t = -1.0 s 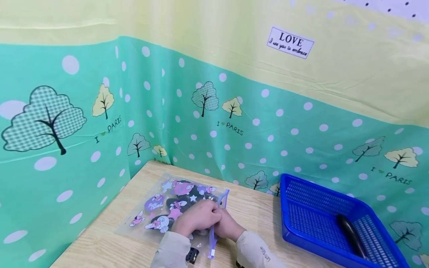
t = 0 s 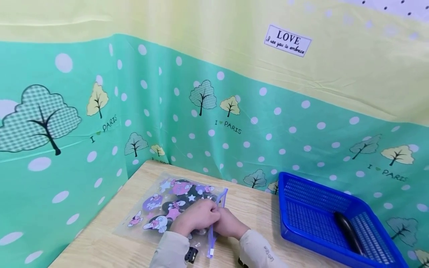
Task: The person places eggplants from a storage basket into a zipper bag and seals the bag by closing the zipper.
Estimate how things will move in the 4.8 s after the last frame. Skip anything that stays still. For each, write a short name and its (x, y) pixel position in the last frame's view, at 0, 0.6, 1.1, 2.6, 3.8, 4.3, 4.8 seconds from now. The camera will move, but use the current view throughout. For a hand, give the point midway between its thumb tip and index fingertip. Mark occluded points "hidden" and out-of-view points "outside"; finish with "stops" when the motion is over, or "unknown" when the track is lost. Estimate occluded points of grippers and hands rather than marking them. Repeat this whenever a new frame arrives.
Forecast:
dark purple eggplant: (349, 232) (349, 232) (349, 232) hidden hidden hidden (306, 202)
right hand: (207, 223) (223, 228) (255, 208) unknown

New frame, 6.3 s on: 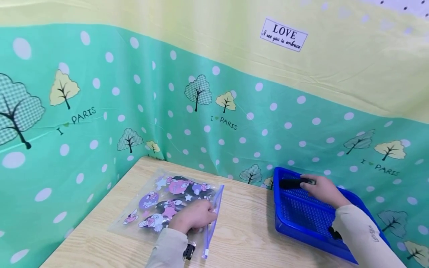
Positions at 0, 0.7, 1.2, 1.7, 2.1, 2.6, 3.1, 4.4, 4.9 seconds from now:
dark purple eggplant: (297, 183) (281, 186) (252, 202) (232, 202) (217, 202) (201, 203) hidden hidden hidden
right hand: (300, 182) (286, 186) (256, 202) (237, 203) (217, 203) (207, 214) (203, 220) (225, 223) (220, 215)

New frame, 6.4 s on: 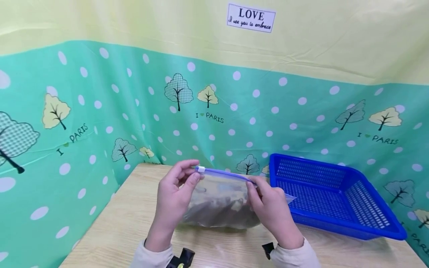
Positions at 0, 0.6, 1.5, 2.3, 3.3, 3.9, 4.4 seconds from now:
clear zipper bag with cartoon prints: (220, 199) (223, 205) (223, 205) (221, 206) (217, 203) (210, 200) (205, 200)
left hand: (197, 170) (211, 175) (212, 175) (209, 178) (190, 173) (173, 168) (160, 165)
right hand: (244, 186) (213, 181) (216, 183) (217, 183) (230, 186) (241, 183) (253, 180)

